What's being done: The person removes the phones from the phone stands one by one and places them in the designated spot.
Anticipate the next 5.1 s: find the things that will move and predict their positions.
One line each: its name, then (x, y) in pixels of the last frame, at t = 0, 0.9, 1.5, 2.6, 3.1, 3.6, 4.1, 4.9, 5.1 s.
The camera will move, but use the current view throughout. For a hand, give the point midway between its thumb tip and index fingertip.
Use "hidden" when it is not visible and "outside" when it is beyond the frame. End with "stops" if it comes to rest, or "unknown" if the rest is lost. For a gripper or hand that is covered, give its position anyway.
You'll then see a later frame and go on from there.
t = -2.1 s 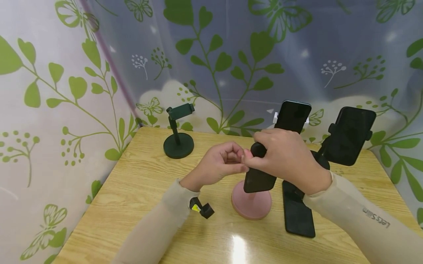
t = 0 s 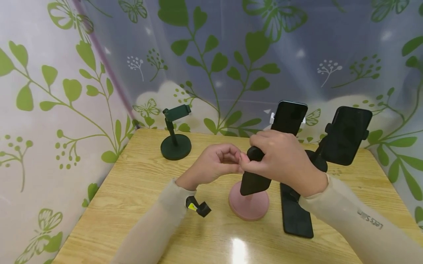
black smartphone: (255, 178) (254, 179) (264, 183) (341, 220) (337, 220) (333, 219) stops
pink phone stand: (249, 197) (246, 198) (247, 191) (253, 189) stops
right hand: (253, 155) (251, 157) (268, 158) (327, 190) (320, 192) (312, 189) (311, 191) stops

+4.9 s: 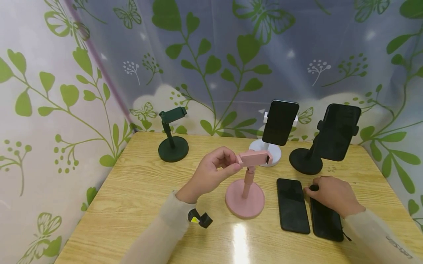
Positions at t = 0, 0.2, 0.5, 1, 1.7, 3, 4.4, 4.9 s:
black smartphone: (327, 215) (327, 215) (327, 216) (332, 223) stops
pink phone stand: (247, 186) (247, 186) (248, 186) (248, 187) (240, 170) (222, 141) (221, 134) (221, 134)
left hand: (238, 163) (237, 163) (238, 164) (240, 164) (232, 148) (213, 117) (259, 117) (264, 117)
right hand: (304, 189) (305, 189) (305, 190) (288, 184) (291, 184) (296, 185) (291, 152) (291, 154)

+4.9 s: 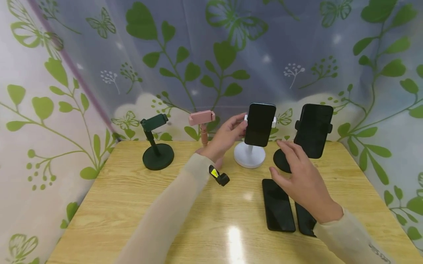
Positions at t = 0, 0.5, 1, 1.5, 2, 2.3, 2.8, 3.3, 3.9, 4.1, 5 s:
black smartphone with light blue edge: (260, 125) (259, 127) (257, 134) (254, 141) (247, 150) (242, 154) (230, 160) (222, 167) (224, 174) stops
white phone stand: (250, 150) (249, 152) (248, 159) (245, 167) (241, 176) (236, 180) (225, 187) (215, 193) (213, 200) stops
left hand: (245, 119) (246, 122) (244, 128) (240, 135) (233, 142) (227, 146) (216, 153) (208, 163) (208, 171) stops
right hand: (271, 155) (271, 156) (269, 158) (266, 159) (263, 160) (261, 161) (255, 161) (252, 162) (249, 165) (249, 164) (232, 151)

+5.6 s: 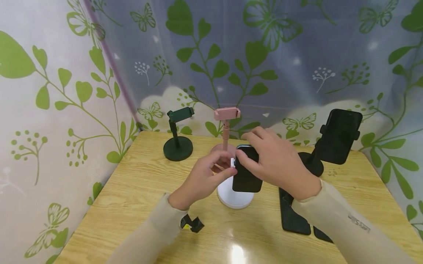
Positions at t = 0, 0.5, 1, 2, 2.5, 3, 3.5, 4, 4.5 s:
right hand: (239, 146) (239, 155) (242, 157) (243, 157) stops

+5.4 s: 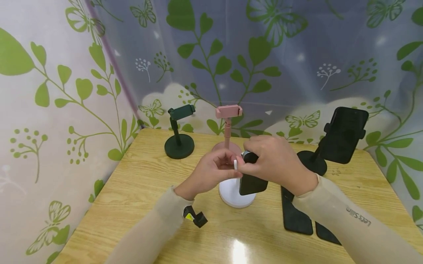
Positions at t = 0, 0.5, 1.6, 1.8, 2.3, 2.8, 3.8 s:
black smartphone with light blue edge: (252, 177) (252, 178) (251, 178) (251, 179) (253, 179) (266, 178) (373, 220)
white phone stand: (235, 188) (235, 188) (234, 188) (234, 189) (235, 188) (240, 183) (242, 181)
right hand: (247, 158) (246, 158) (245, 159) (246, 159) (249, 159) (268, 155) (361, 193)

